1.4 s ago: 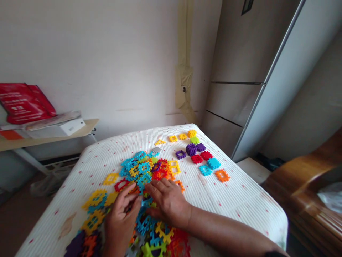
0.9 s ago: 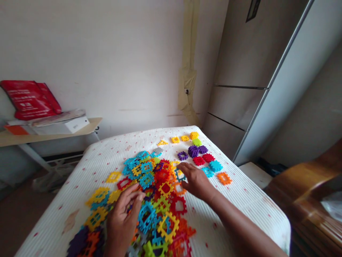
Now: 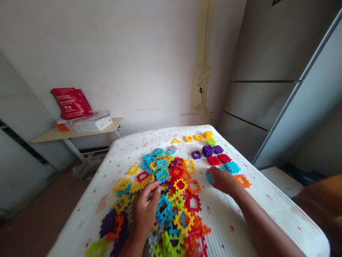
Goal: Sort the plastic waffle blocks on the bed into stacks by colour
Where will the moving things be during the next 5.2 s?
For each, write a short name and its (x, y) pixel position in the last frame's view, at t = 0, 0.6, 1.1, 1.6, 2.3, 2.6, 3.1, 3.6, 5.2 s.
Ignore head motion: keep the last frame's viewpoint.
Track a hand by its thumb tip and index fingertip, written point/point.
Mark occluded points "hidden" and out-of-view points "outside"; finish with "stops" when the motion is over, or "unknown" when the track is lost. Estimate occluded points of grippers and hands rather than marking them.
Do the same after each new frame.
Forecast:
yellow window waffle block: (154, 166) (154, 166) (154, 166) (149, 170) (151, 166) (158, 179) (163, 185) (167, 188) (197, 134)
left hand: (160, 189)/(160, 184) (160, 189)/(161, 185) (161, 189)/(162, 186) (151, 172)/(155, 168) (150, 172)/(152, 162) (154, 185)/(156, 175) (157, 192)/(161, 181) (161, 195)/(165, 186) (152, 184)/(147, 177)
right hand: (217, 181)/(209, 174) (215, 182)/(208, 174) (195, 183)/(190, 184) (192, 184)/(189, 187) (192, 183)/(189, 187) (191, 183)/(189, 188) (187, 186)/(184, 183) (173, 198)/(168, 183) (197, 139)/(194, 131)

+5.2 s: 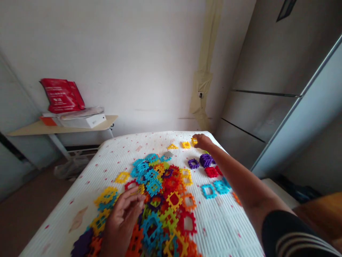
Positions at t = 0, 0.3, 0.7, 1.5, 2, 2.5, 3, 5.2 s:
yellow window waffle block: hidden hidden hidden hidden hidden (160, 168) (151, 166) hidden
left hand: (142, 200)/(136, 189) (141, 200)/(136, 193) (141, 200)/(135, 195) (140, 200)/(137, 193) (151, 186)/(155, 183) (155, 175)/(157, 171) (147, 167)/(149, 168) unknown
right hand: (195, 147)/(193, 138) (197, 143)/(198, 140) (195, 143)/(196, 140) (194, 145)/(191, 139) (186, 197)/(185, 202) (185, 201)/(184, 206) (184, 201)/(186, 207) unknown

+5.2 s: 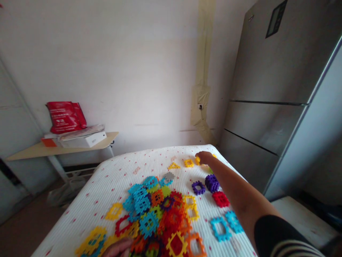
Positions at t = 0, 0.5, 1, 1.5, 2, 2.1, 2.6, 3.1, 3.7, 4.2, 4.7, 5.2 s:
blue window waffle block: (149, 224) (149, 224) (149, 224) (149, 224) (149, 224) (151, 224) (151, 223) (149, 224) outside outside (217, 240) (237, 222)

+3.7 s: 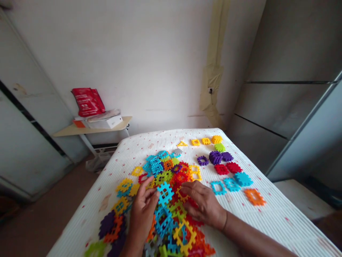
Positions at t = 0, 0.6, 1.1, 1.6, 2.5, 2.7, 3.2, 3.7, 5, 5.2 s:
blue window waffle block: (165, 193) (170, 207) (213, 190) (233, 184) stops
blue window waffle block: hidden hidden hidden (157, 168) (157, 168) (157, 168) (157, 168) (156, 168) (159, 180) (166, 191)
left hand: (158, 190)/(152, 178) (169, 200)/(161, 181) (166, 197)/(160, 182) (166, 199)/(163, 188) (166, 199)/(164, 188) (166, 198)/(165, 188) (163, 196)/(164, 188) (150, 175)/(156, 170) (154, 183)/(152, 180) (160, 191)/(158, 183)
right hand: (186, 205)/(180, 193) (175, 218)/(168, 199) (218, 197)/(206, 184) (242, 190)/(227, 179) unknown

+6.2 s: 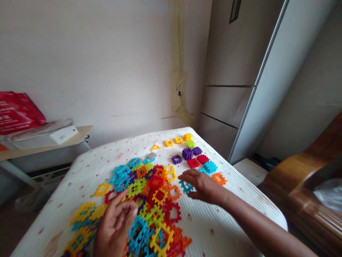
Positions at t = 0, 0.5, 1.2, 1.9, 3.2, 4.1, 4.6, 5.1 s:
blue window waffle block: (187, 186) (202, 174) stops
solid blue waffle block: hidden hidden hidden hidden (128, 184) (132, 202) stops
left hand: (137, 209)/(127, 192) (138, 208)/(131, 195) (137, 208)/(134, 197) (117, 190)/(121, 186) (120, 180)/(121, 175) (122, 205)/(126, 195) stops
right hand: (189, 194)/(178, 181) (208, 179)/(198, 172) (205, 178)/(195, 172) (186, 189)/(189, 193) (175, 201)/(179, 206) stops

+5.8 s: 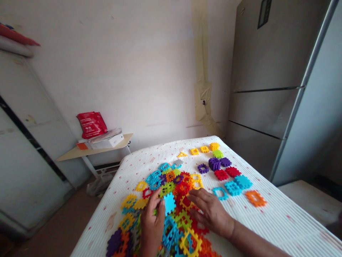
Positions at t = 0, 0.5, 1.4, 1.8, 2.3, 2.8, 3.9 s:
solid blue waffle block: (168, 203) (171, 211) (241, 175) (241, 178) stops
left hand: (163, 201)/(160, 190) (165, 202)/(159, 188) (166, 201)/(158, 188) (165, 201)/(158, 189) (166, 202)/(160, 190) (162, 201)/(159, 191) (158, 175)/(157, 170)
right hand: (193, 210)/(187, 200) (173, 224)/(167, 200) (248, 183)/(234, 171) (249, 185)/(236, 175) (250, 186)/(237, 177) (241, 183)/(228, 176) (196, 208)/(199, 213)

